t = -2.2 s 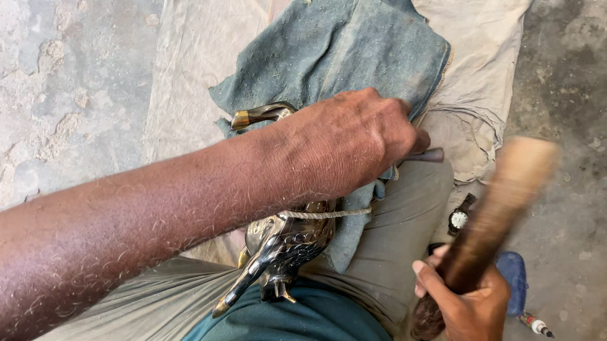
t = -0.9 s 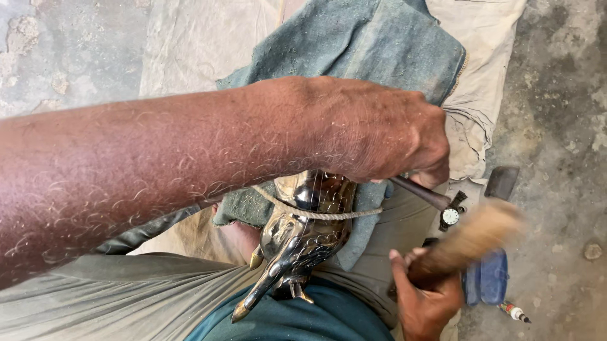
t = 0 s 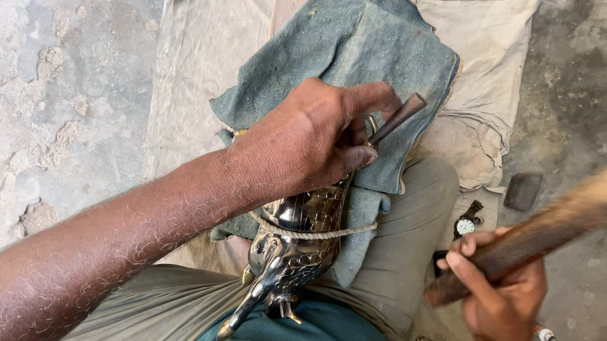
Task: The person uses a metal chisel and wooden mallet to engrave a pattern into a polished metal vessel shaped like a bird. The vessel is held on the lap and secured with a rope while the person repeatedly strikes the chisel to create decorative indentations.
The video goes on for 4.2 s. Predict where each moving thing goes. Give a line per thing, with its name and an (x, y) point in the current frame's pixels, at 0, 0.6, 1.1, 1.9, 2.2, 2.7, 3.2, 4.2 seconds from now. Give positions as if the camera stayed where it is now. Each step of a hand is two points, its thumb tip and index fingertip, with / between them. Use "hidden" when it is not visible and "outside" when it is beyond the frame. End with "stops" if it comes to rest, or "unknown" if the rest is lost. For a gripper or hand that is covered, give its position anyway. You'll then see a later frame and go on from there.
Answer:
metal chisel: (389, 126) (404, 142) (406, 153) (403, 145) (407, 142) (397, 171) (392, 172) (371, 153)
wooden mallet stick: (526, 242) (568, 211) (526, 253) (503, 184) (540, 163) (534, 216) (558, 202) (520, 188)
left hand: (370, 155)/(395, 106) (389, 151)/(427, 116) (382, 170)/(438, 133) (381, 152)/(429, 121) (373, 148)/(425, 113) (371, 177)/(420, 151) (359, 177)/(413, 155) (368, 183)/(369, 139)
right hand: (454, 256)/(478, 235) (525, 233)/(533, 217) (450, 257)/(476, 242) (491, 241)/(507, 215) (483, 223)/(510, 188) (461, 250)/(484, 233) (477, 245)/(505, 220) (502, 252)/(536, 229)

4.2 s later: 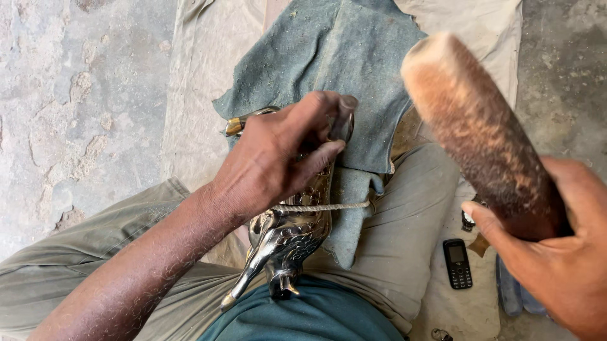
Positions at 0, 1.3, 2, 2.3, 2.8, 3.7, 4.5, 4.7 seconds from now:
metal chisel: (341, 123) (376, 169) (396, 155) (397, 162) (383, 146) (383, 145) (316, 66) (326, 68)
wooden mallet stick: (493, 152) (485, 226) (456, 230) (435, 228) (458, 196) (459, 200) (484, 177) (532, 136)
left hand: (341, 150)/(339, 111) (363, 140)/(398, 150) (369, 131)/(412, 137) (372, 137)/(402, 143) (360, 128)/(399, 119) (357, 135)/(395, 118) (316, 105)/(304, 85) (324, 104)/(322, 63)
right hand: (482, 215)/(511, 189) (413, 255)/(427, 243) (403, 264)/(422, 247) (407, 268)/(423, 259) (440, 246)/(456, 238) (440, 255)/(458, 242) (450, 214)/(464, 188) (456, 189)/(480, 158)

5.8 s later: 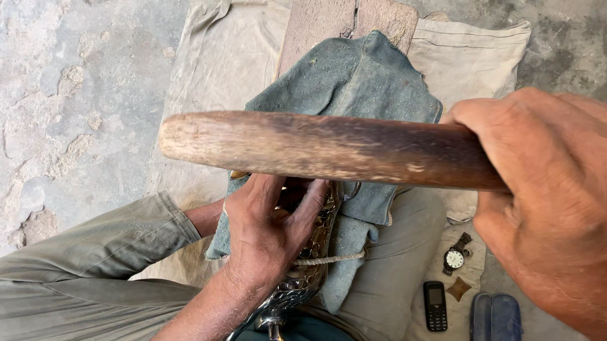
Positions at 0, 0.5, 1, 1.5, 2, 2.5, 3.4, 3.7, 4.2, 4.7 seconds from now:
metal chisel: (310, 155) (306, 158) (302, 162) (313, 148) (329, 141) (355, 148) (370, 164) (375, 169) (378, 189) (379, 206)
wooden mallet stick: (346, 150) (262, 145) (318, 109) (385, 103) (413, 88) (482, 95) (546, 172) (518, 178) (471, 209) (484, 235)
left hand: (321, 183)/(304, 164) (322, 184)/(310, 169) (324, 175)/(298, 175) (333, 173)/(305, 170) (344, 172)/(320, 160) (353, 180)/(349, 154) (358, 193)/(372, 155) (356, 196)/(377, 157) (355, 195)/(384, 174) (356, 205)/(389, 191)
right hand: (476, 168)/(459, 124) (448, 181)/(428, 130) (476, 163)/(453, 119) (495, 128)/(451, 100) (500, 137)/(466, 96) (522, 183)/(504, 153) (504, 232)/(519, 201) (488, 253)/(485, 223) (464, 268)/(475, 245) (436, 279)/(453, 261)

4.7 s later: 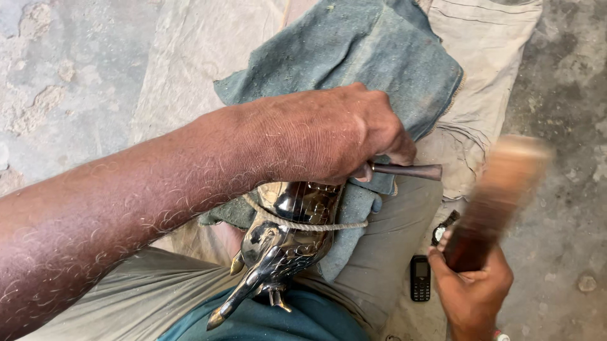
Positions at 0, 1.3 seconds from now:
wooden mallet stick: (491, 208) (487, 245)
left hand: (374, 168)/(410, 155) (369, 149)/(389, 165)
right hand: (438, 251)/(458, 233) (406, 262)/(426, 249)

